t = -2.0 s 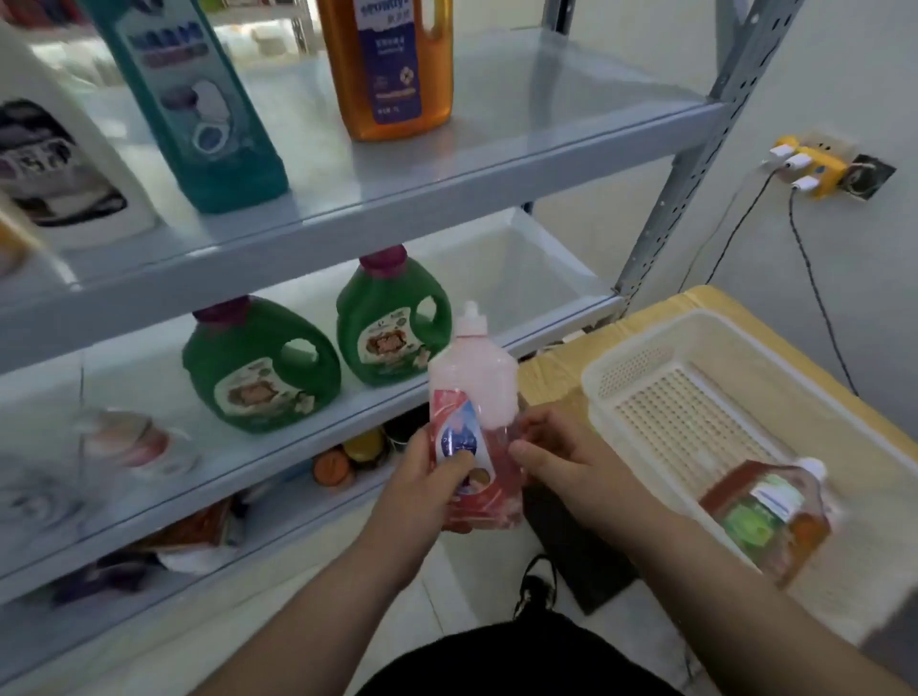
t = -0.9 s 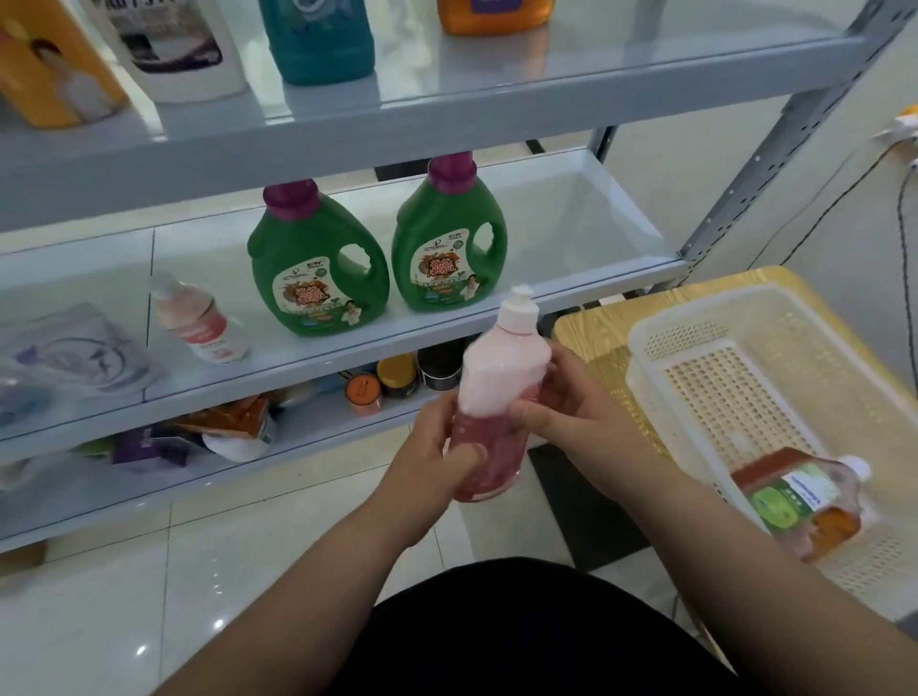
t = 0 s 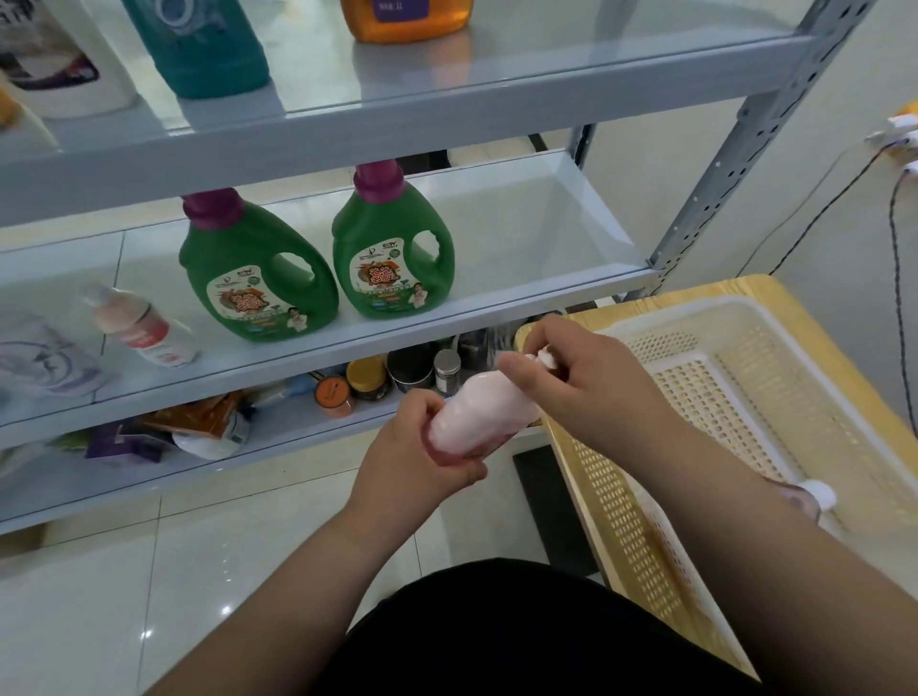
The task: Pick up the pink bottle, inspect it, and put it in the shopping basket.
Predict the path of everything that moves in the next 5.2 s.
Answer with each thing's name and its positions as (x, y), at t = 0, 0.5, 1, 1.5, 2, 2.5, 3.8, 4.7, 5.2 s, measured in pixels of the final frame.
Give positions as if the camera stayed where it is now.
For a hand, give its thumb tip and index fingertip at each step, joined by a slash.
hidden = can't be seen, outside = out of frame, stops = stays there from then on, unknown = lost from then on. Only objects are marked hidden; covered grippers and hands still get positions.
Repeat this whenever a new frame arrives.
pink bottle: (482, 418) (443, 447) (423, 446) (427, 445) (440, 438) (444, 438) (420, 449) (371, 461) (475, 429)
white bottle cap: (545, 360) (470, 413) (437, 420) (437, 425) (467, 408) (504, 392) (437, 433) (375, 428) (494, 324)
left hand: (491, 472)/(454, 409) (435, 521)/(422, 433) (398, 522)/(379, 442) (397, 518)/(379, 442) (424, 509)/(403, 434) (436, 509)/(414, 429) (385, 520)/(360, 451) (313, 542)/(301, 466) (441, 421)/(444, 406)
right hand: (507, 356)/(528, 365) (448, 433)/(444, 408) (407, 449)/(420, 406) (422, 464)/(399, 408) (443, 424)/(447, 402) (502, 427)/(485, 386) (395, 468)/(421, 421) (343, 457)/(343, 425) (485, 424)/(467, 399)

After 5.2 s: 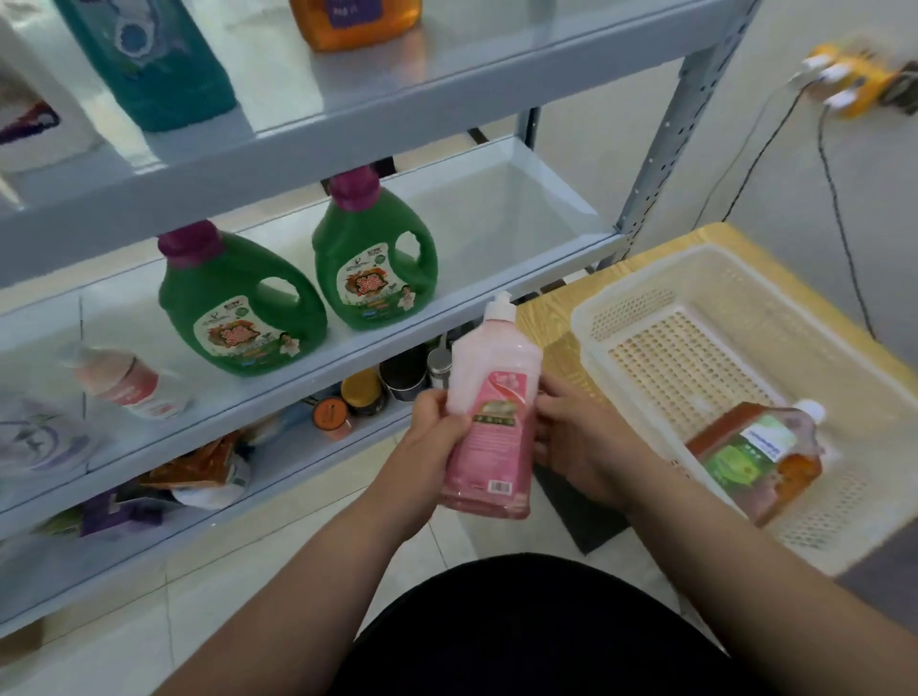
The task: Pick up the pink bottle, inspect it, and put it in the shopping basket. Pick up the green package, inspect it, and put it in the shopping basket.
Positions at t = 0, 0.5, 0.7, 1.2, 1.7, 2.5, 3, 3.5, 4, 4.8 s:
pink bottle: (492, 416) (630, 381) (655, 368) (625, 370) (627, 371) (626, 355) (625, 356) (625, 356) hidden hidden
white bottle cap: (501, 307) (722, 295) (750, 299) (687, 314) (685, 324) (680, 320) (680, 320) hidden hidden hidden
left hand: (471, 409)/(467, 396) (658, 335)/(668, 365) (667, 329)/(678, 324) (628, 352)/(631, 325) (633, 378)/(668, 345) (648, 364)/(654, 362) (574, 487)/(566, 447) outside/(241, 646) outside outside
right hand: (514, 403)/(492, 384) (687, 354)/(690, 335) (709, 344)/(715, 331) (656, 337)/(669, 340) (681, 375)/(698, 358) (718, 440)/(750, 426) (640, 486)/(627, 466) (303, 663)/(298, 626) outside outside

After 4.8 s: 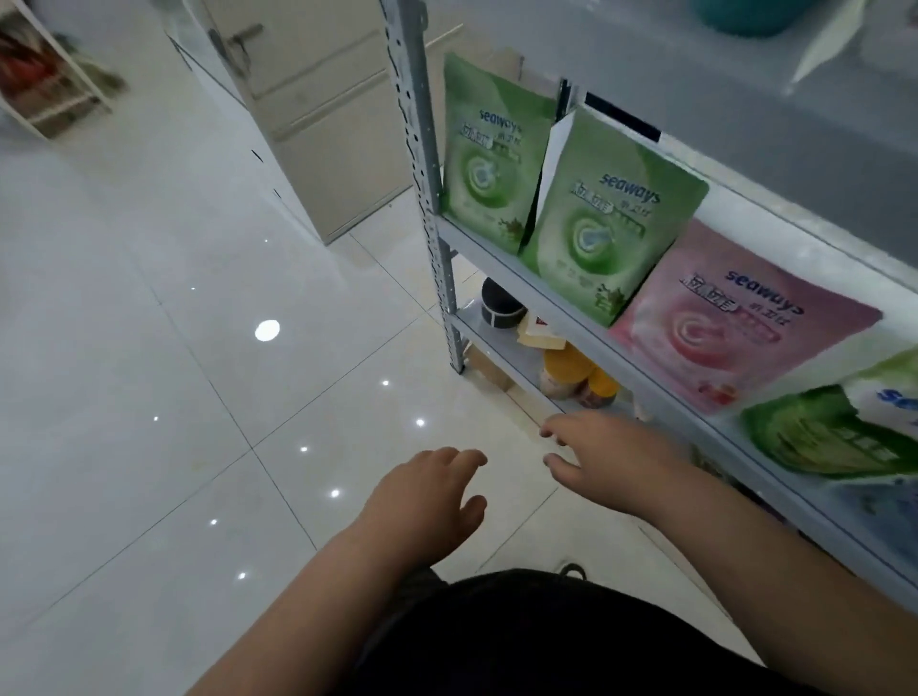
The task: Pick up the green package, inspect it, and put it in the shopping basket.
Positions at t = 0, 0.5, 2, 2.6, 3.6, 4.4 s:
green Seaways laundry pod pouch: (492, 161) (492, 161) (436, 236) (421, 224) (449, 303) (390, 237)
left hand: (484, 490)/(486, 447) (387, 325)/(407, 303) (406, 229)/(421, 228) (401, 288)/(391, 304) (382, 334)/(410, 315) (315, 237)/(378, 263)
right hand: (541, 449)/(536, 424) (444, 352)/(456, 341) (444, 262)/(430, 269) (400, 263)/(421, 266) (433, 340)/(490, 331) (385, 277)/(394, 269)

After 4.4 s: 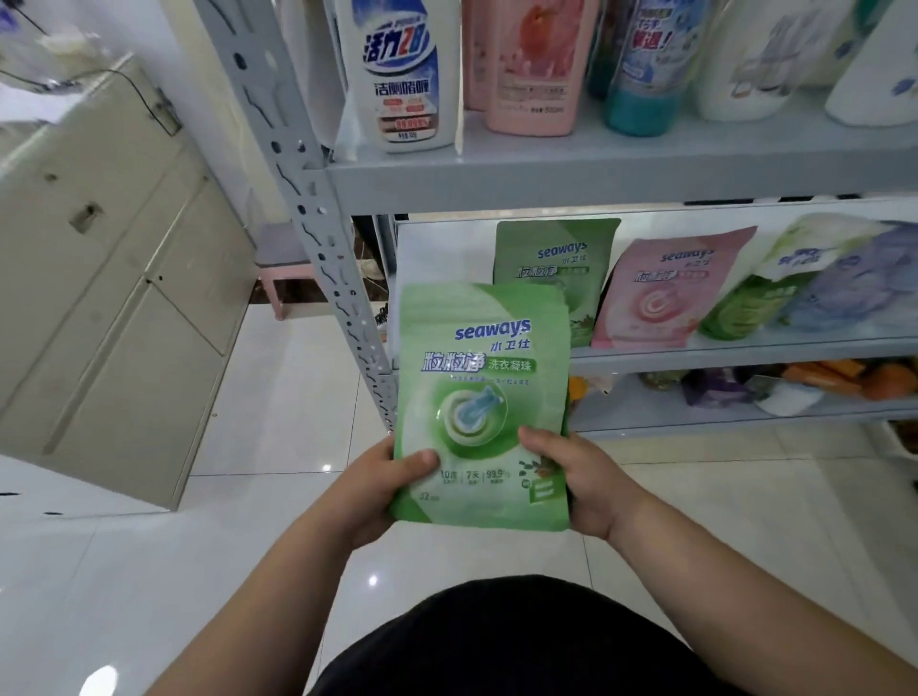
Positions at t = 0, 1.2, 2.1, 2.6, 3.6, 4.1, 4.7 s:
green Seaways laundry pod pouch: (482, 406) (793, 442) outside outside outside outside outside
left hand: (447, 461)/(454, 440) (720, 478)/(704, 450) outside outside outside outside outside
right hand: (517, 438)/(492, 430) (810, 499)/(793, 473) outside outside outside outside outside

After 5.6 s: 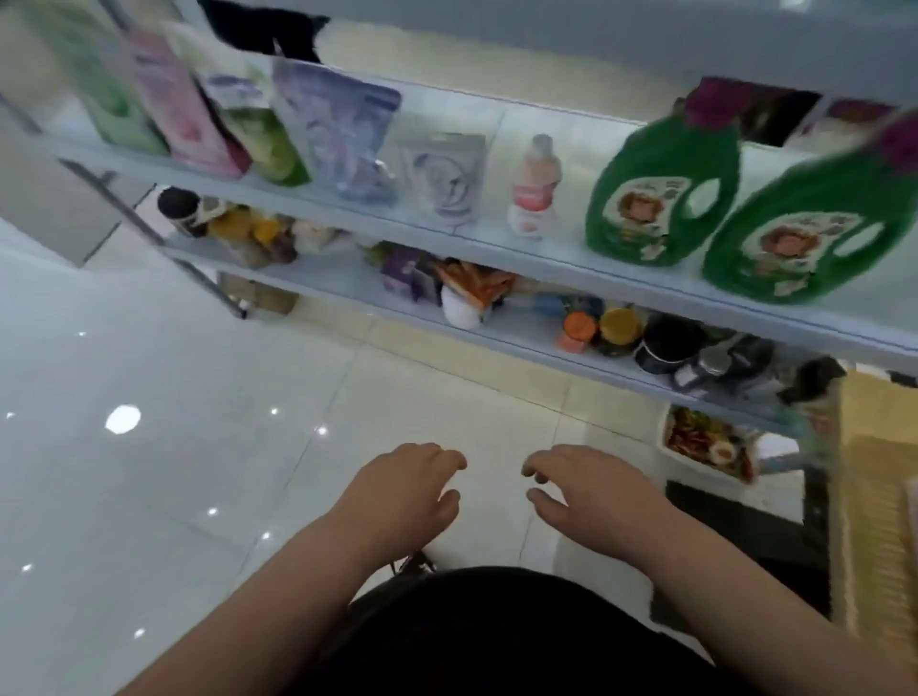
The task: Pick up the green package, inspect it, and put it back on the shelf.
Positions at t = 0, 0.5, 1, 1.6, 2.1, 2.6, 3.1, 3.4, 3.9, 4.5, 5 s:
green Seaways laundry pod pouch: (103, 83) (103, 83) (103, 83) (103, 83) (103, 83) (88, 95) outside outside outside outside outside
left hand: (456, 485)/(466, 453) (187, 476)/(203, 450) (34, 328)/(52, 314) outside (40, 124)/(53, 113) (77, 104)/(75, 89) outside outside outside outside outside
right hand: (525, 483)/(517, 464) (236, 440)/(242, 434) (101, 318)/(108, 318) (10, 204)/(24, 205) (59, 145)/(77, 149) (74, 136)/(92, 141) outside outside outside outside/(46, 210) outside/(28, 185)

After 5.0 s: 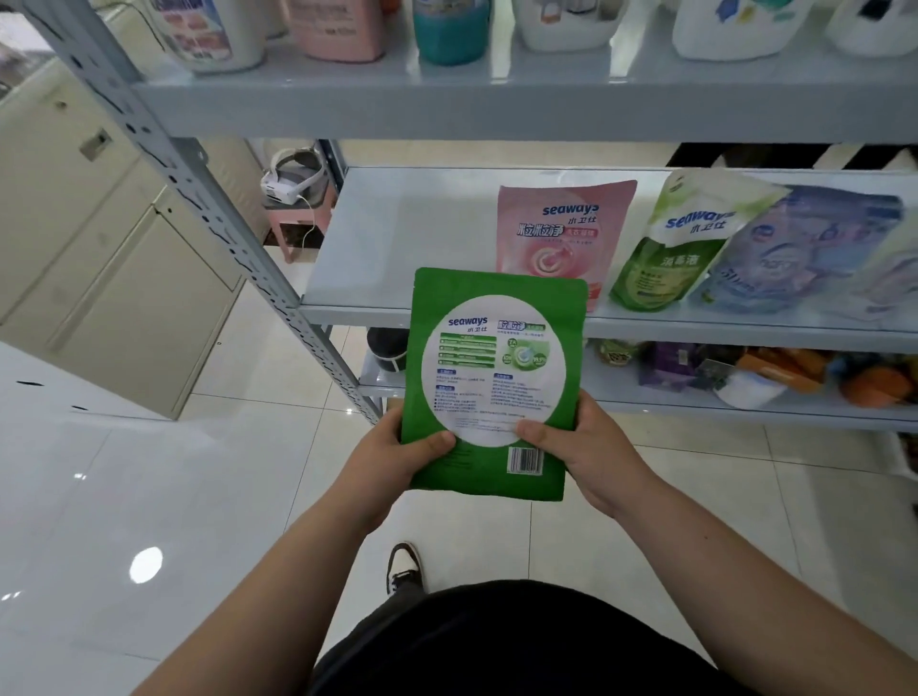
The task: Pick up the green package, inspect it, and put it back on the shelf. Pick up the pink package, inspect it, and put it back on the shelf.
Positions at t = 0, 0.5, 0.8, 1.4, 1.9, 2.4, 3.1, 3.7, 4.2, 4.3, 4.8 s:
green Seaways laundry pod pouch: (492, 382) (402, 349) (357, 330) (344, 353) (355, 339) (406, 252) (415, 231) stops
left hand: (455, 436)/(441, 404) (395, 381)/(414, 399) (365, 379)/(404, 403) (328, 389)/(347, 370) (334, 365)/(335, 342) (374, 274)/(378, 266) (394, 292)/(389, 272) (382, 326)/(384, 301) (471, 333)/(472, 300) (497, 302)/(482, 262) (516, 267)/(521, 262)
right hand: (515, 427)/(526, 387) (417, 367)/(424, 354) (377, 371)/(409, 344) (357, 376)/(408, 340) (408, 363)/(412, 359) (452, 261)/(446, 259) (446, 277)/(457, 257) (436, 323)/(449, 320) (521, 363)/(525, 356) (543, 358)/(546, 350) (617, 345)/(610, 339)

